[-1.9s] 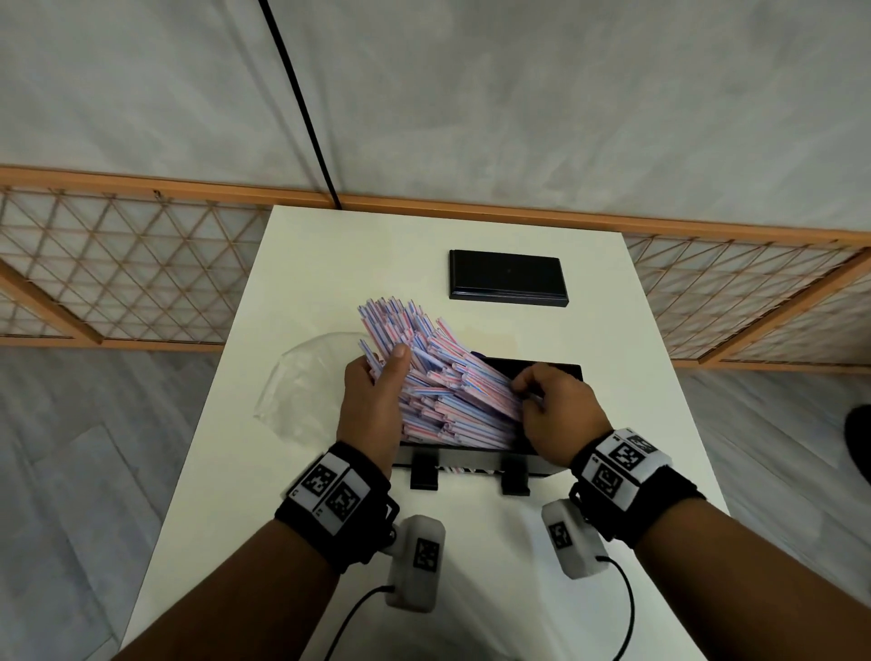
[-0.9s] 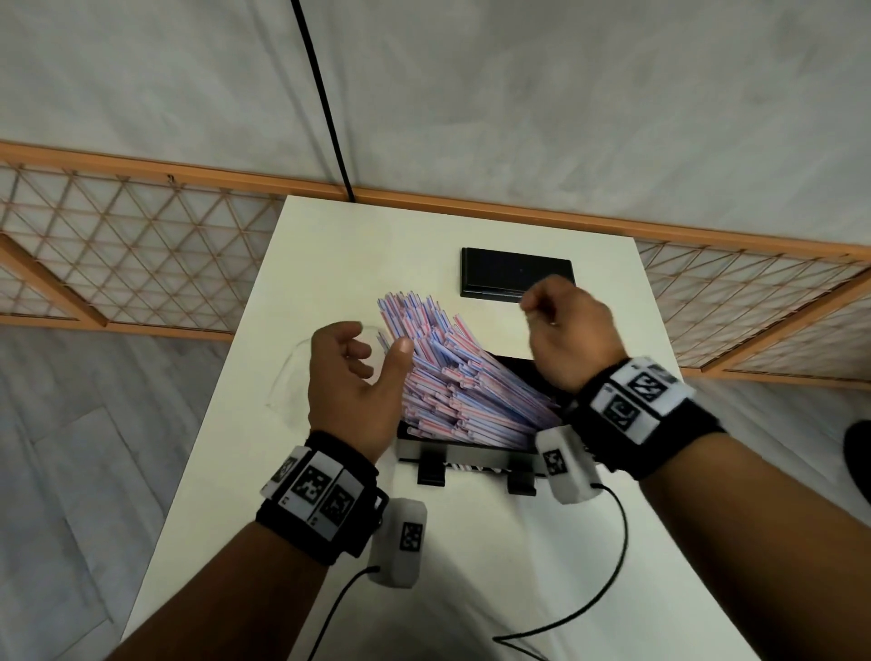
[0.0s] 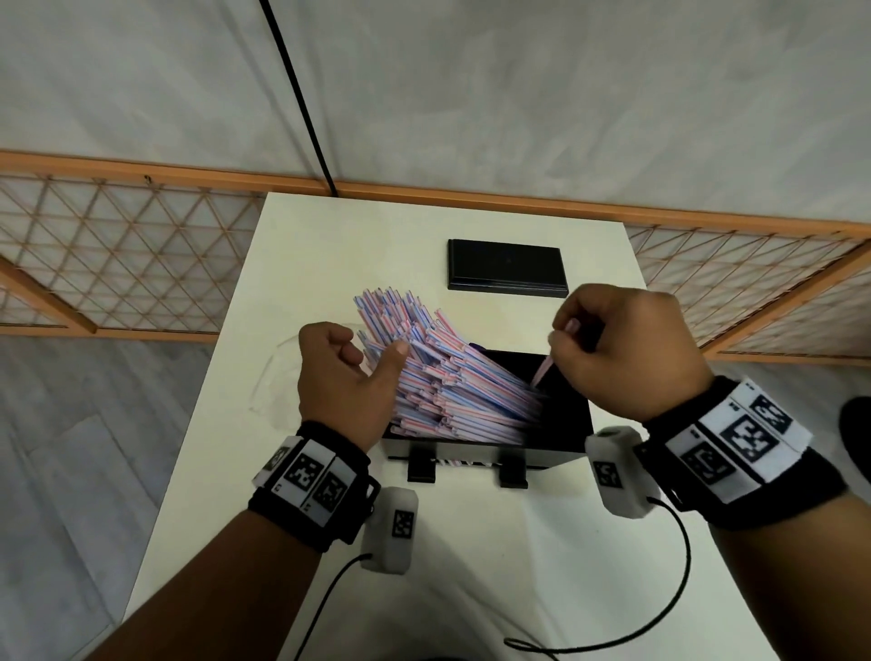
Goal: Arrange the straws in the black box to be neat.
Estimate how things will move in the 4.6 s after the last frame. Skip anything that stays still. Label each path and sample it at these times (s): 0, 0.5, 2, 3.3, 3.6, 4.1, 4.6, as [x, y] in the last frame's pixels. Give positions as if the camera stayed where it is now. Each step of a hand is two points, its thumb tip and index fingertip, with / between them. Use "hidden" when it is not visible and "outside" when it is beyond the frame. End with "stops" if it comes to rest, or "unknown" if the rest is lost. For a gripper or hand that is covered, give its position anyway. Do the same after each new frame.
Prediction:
left hand: [398, 339]/[351, 337] [389, 329]/[352, 325] [379, 340]/[384, 401] [396, 349]/[382, 384] [391, 337]/[399, 353] [379, 356]/[394, 362] [409, 362]/[395, 361]
right hand: [554, 334]/[555, 338] [474, 403]/[501, 384] [460, 445]/[489, 442] [435, 461]/[449, 430] [424, 460]/[442, 435] [404, 456]/[436, 437] [417, 471]/[422, 430]

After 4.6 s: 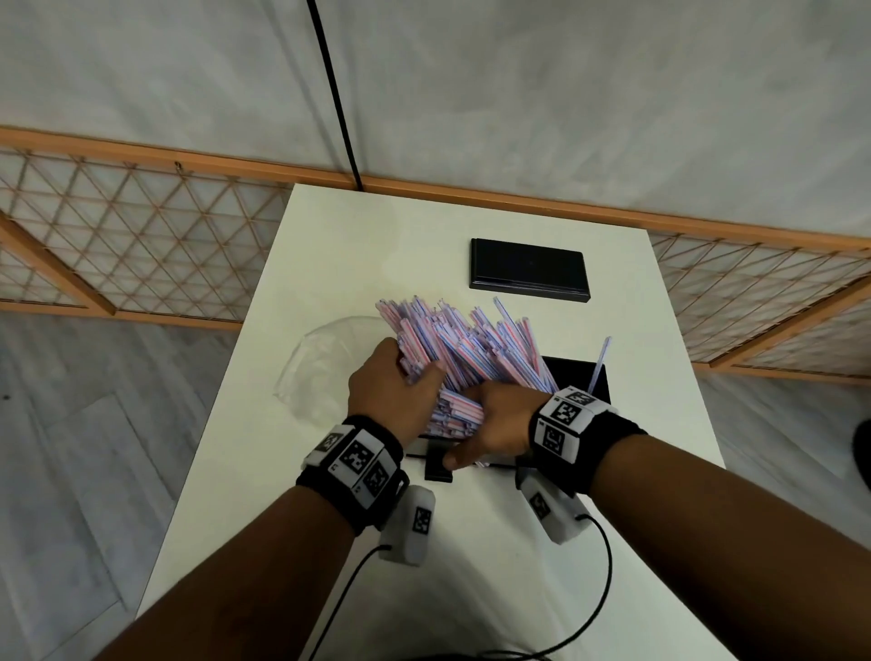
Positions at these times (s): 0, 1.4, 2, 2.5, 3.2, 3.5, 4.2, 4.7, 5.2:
bunch of pink and blue striped straws: [463, 360] [473, 373] [470, 369] [472, 363] [470, 370] [474, 374] [473, 372] [452, 365] [457, 370]
left hand: [438, 357]/[423, 356] [445, 365]/[410, 357] [433, 356]/[402, 353] [448, 354]/[401, 347] [474, 403]/[413, 359] [476, 423]/[419, 363] [474, 419]/[407, 365] [484, 418]/[420, 375] [471, 420]/[412, 374]
right hand: [442, 466]/[445, 426] [487, 456]/[495, 448] [461, 464]/[493, 455] [449, 464]/[473, 441] [542, 412]/[554, 398] [577, 362]/[602, 354] [546, 407]/[571, 384] [508, 410]/[509, 387] [515, 407]/[542, 375]

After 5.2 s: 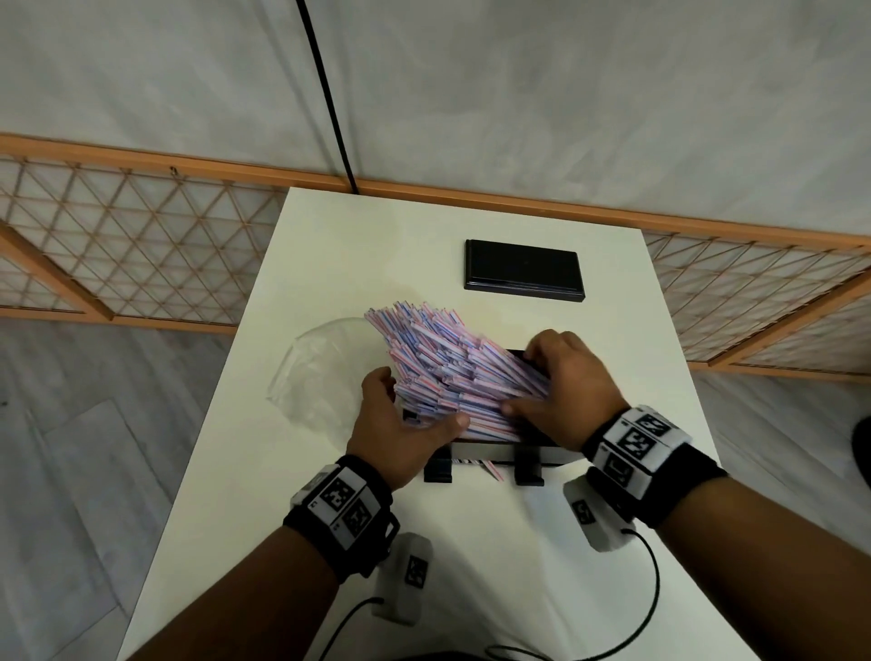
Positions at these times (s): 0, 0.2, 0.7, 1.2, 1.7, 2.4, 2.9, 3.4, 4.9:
bunch of pink and blue striped straws: [449, 371] [454, 373] [463, 378] [465, 376] [461, 370] [463, 366] [464, 370] [464, 369] [468, 362]
left hand: [463, 420]/[406, 374] [459, 410]/[416, 383] [446, 393]/[421, 395] [444, 381]/[417, 385] [459, 370]/[413, 364] [458, 379]/[414, 365] [434, 360]/[404, 343] [432, 361]/[401, 349] [426, 339]/[382, 328]
right hand: [508, 406]/[534, 374] [515, 426]/[557, 428] [511, 469]/[526, 465] [487, 466]/[506, 459] [472, 475]/[486, 439] [473, 481]/[471, 432] [448, 469]/[468, 437] [462, 485]/[471, 434] [444, 457]/[451, 428]

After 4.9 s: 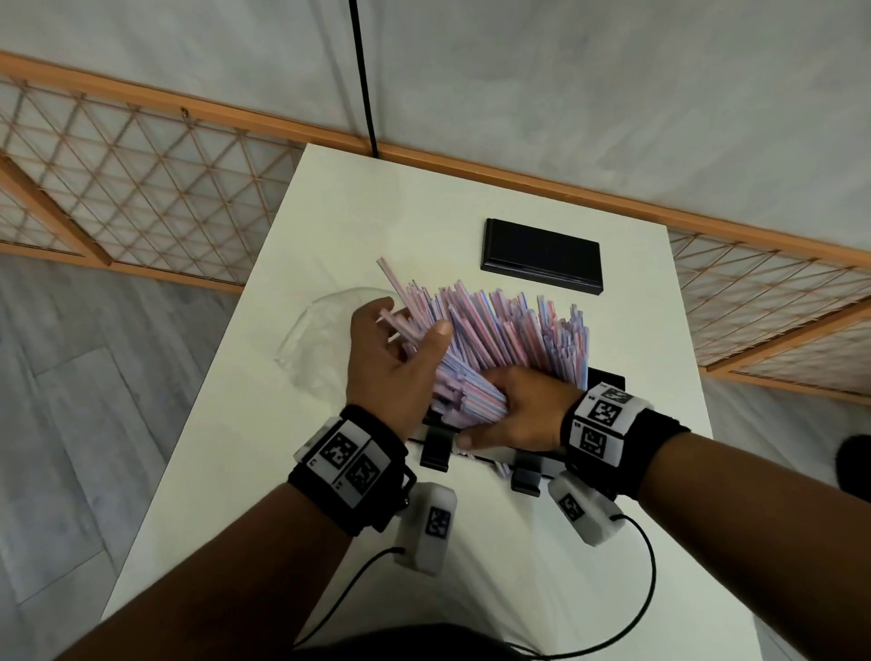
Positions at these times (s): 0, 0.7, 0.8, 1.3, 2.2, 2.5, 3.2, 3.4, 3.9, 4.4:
bunch of pink and blue striped straws: [490, 348] [488, 358] [486, 357] [485, 356] [481, 363] [487, 367] [488, 367] [490, 364] [489, 362] [485, 358]
left hand: [451, 319]/[403, 302] [459, 341]/[413, 306] [460, 345]/[419, 311] [467, 342]/[433, 322] [435, 324]/[434, 318] [486, 360]/[430, 333] [450, 341]/[437, 353] [452, 345]/[440, 358] [449, 343]/[440, 364] [475, 340]/[442, 340]
right hand: [455, 442]/[463, 413] [462, 469]/[490, 439] [463, 472]/[480, 419] [463, 459]/[480, 418] [484, 450]/[493, 413] [502, 461]/[523, 442] [473, 457]/[502, 448] [465, 455]/[488, 447] [458, 459]/[476, 430] [457, 462]/[458, 426]

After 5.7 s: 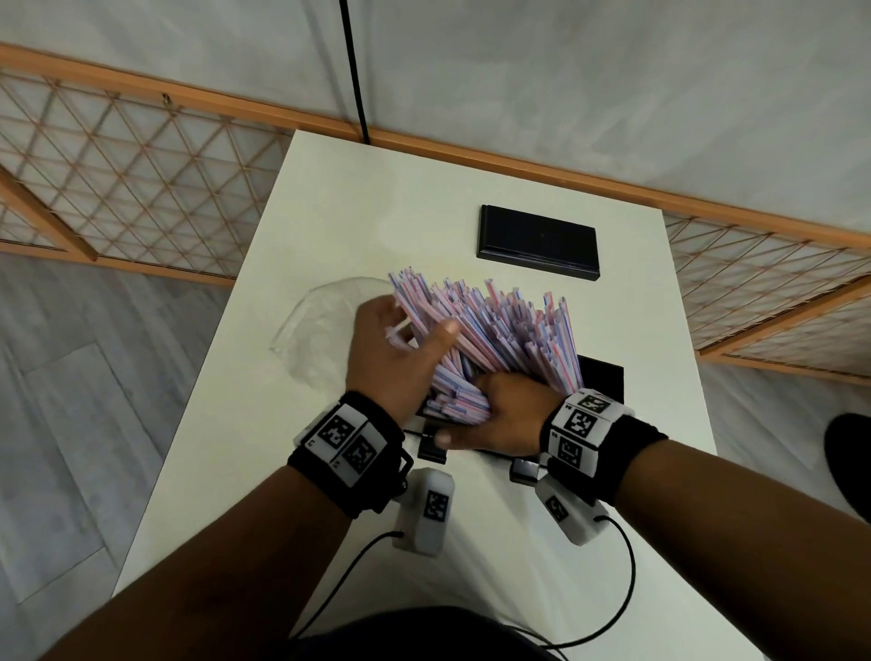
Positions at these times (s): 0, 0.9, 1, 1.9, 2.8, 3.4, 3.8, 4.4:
bunch of pink and blue striped straws: [486, 341] [482, 359] [483, 358] [486, 360] [486, 354] stops
left hand: [448, 315]/[402, 295] [439, 307]/[426, 327] [441, 306]/[424, 321] [465, 323]/[429, 329] [423, 309]/[422, 322] [432, 318]/[431, 338] [454, 334]/[430, 334] [424, 316]/[396, 328]
right hand: [438, 442]/[464, 419] [513, 435]/[531, 430] [505, 428]/[518, 420] [515, 438]/[522, 412] [482, 418]/[498, 435] [467, 413]/[455, 378] [456, 465]/[464, 402] [465, 448]/[483, 411]

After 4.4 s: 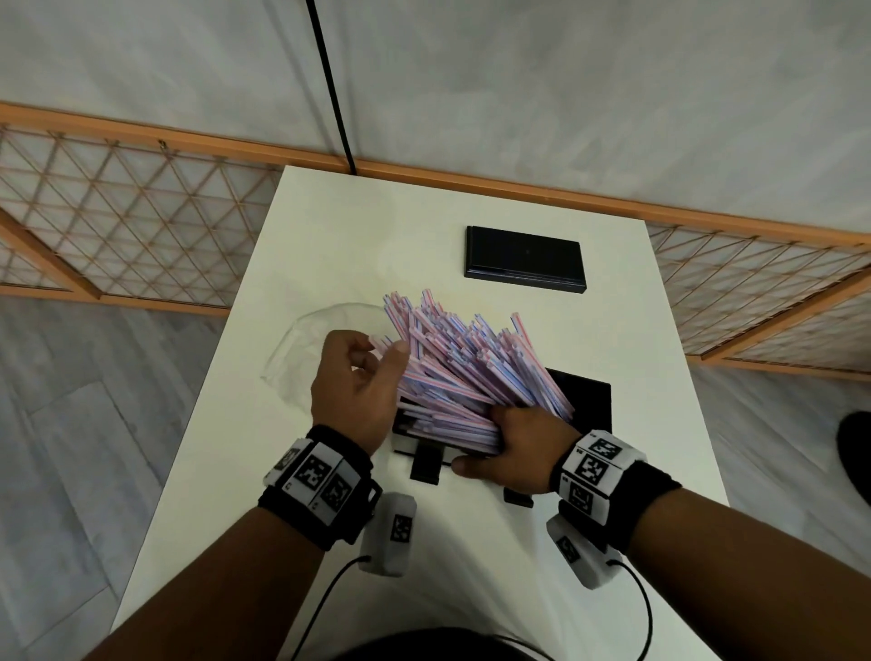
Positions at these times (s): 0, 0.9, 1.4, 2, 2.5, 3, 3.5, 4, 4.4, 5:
left hand: [404, 339]/[379, 351] [454, 358]/[433, 344] [401, 341]/[394, 384] [402, 332]/[391, 356] [418, 336]/[409, 350] [446, 346]/[420, 374] [417, 329]/[403, 357] [434, 335]/[424, 342] [423, 336]/[421, 346] [435, 334]/[423, 346]
right hand: [453, 466]/[472, 428] [510, 477]/[523, 424] [486, 457]/[514, 422] [498, 437]/[534, 418] [476, 444]/[516, 402] [461, 455]/[493, 427] [459, 446]/[494, 412] [505, 420]/[515, 402] [498, 389]/[494, 384] [458, 452]/[488, 402]

